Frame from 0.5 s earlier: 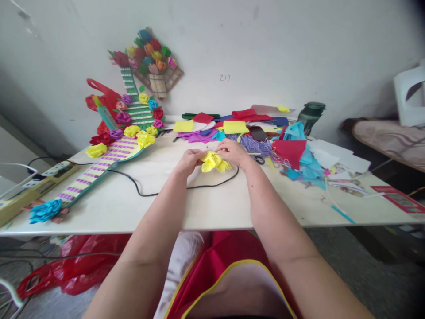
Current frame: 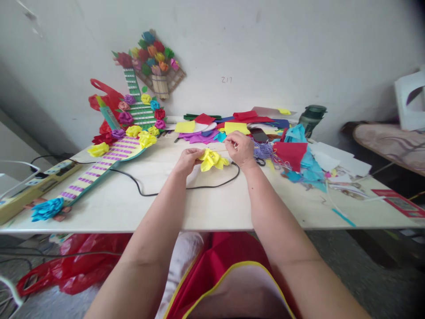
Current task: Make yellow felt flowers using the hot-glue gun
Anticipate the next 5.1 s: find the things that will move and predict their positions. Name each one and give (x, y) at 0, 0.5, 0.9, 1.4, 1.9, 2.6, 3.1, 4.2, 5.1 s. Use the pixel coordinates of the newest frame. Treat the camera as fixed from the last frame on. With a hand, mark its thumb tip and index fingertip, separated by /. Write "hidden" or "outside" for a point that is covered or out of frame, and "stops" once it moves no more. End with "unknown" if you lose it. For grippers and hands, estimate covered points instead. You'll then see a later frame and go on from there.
yellow felt flower on a wooden stick: (212, 159) (210, 158) (210, 160) (211, 161) (208, 166) (206, 167) (208, 162) stops
left hand: (208, 151)/(204, 154) (207, 150)/(203, 153) (209, 151)/(205, 154) (205, 147)/(204, 149) (202, 155)/(203, 154) (202, 157)/(202, 156) (204, 152)/(205, 153) (203, 149)/(201, 154) (208, 149)/(202, 153)
right hand: (226, 142)/(222, 146) (215, 150)/(211, 148) (215, 153)/(210, 151) (215, 153)/(210, 153) (211, 157)/(207, 158) (210, 159)/(207, 161) (213, 156)/(210, 159) (219, 148)/(218, 155) (210, 151)/(213, 152)

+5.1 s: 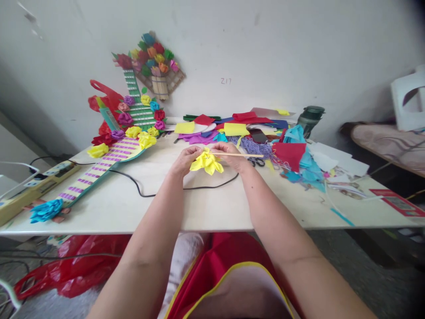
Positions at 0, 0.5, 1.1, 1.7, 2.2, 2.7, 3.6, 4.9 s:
left hand: (207, 150)/(202, 154) (209, 151)/(203, 156) (208, 150)/(203, 155) (204, 148)/(199, 154) (200, 145)/(193, 152) (203, 148)/(200, 153) (206, 147)/(203, 152) (211, 153)/(206, 157)
right hand: (210, 151)/(212, 153) (210, 153)/(213, 156) (210, 151)/(215, 155) (232, 129)/(230, 142) (251, 124)/(241, 135) (214, 152)/(209, 148) (213, 153)/(208, 152) (213, 155)/(210, 157)

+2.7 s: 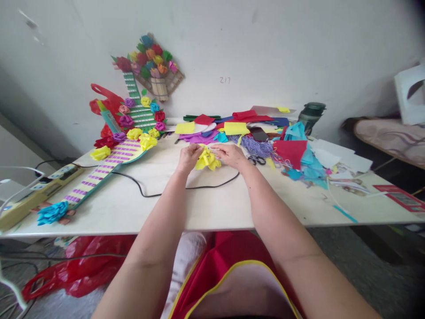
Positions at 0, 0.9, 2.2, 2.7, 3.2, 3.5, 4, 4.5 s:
left hand: (204, 148)/(201, 153) (206, 147)/(203, 152) (212, 153)/(207, 157) (209, 152)/(207, 157) stops
right hand: (214, 152)/(209, 148) (214, 153)/(208, 152) (213, 154)/(211, 156) (213, 152)/(213, 155) (214, 153)/(212, 154) (214, 152)/(211, 151) (213, 152)/(211, 150) (214, 151)/(213, 149)

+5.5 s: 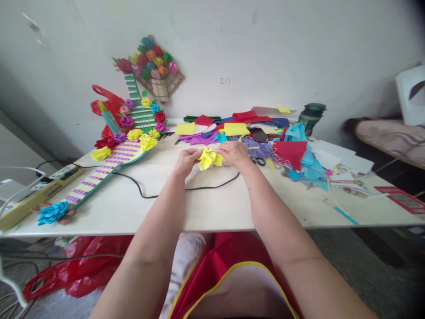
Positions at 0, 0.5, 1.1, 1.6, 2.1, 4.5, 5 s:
yellow felt flower on a wooden stick: (211, 159) (211, 158) (202, 151) (201, 150) (198, 151) (202, 155) (201, 155)
white hot-glue gun: hidden hidden (216, 161) (219, 160) (232, 144) hidden (223, 144)
left hand: (204, 151)/(204, 154) (204, 151)/(205, 153) (194, 143)/(193, 147) (193, 141)/(193, 147) (190, 143)/(191, 147) (196, 145)/(195, 152) (195, 145)/(194, 150)
right hand: (216, 150)/(216, 152) (218, 150)/(218, 152) (224, 157)/(220, 154) (224, 163)/(221, 158) (234, 154)/(235, 154) unknown

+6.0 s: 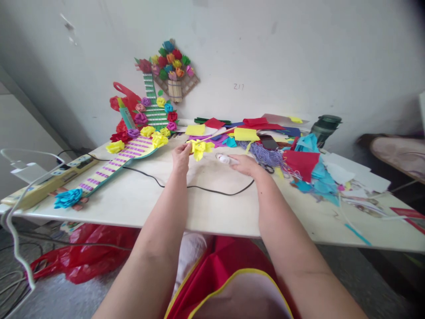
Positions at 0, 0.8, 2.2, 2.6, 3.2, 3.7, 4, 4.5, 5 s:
yellow felt flower on a wooden stick: (201, 149) (212, 158) (217, 164) (216, 163) stops
white hot-glue gun: (227, 160) (220, 170) stops
left hand: (194, 140)/(193, 145) (209, 148)/(206, 151) (214, 155)/(212, 158) (212, 153)/(209, 157) (209, 151)/(209, 154) (211, 155)/(211, 154) stops
right hand: (230, 166)/(226, 158) (225, 154)/(224, 150) stops

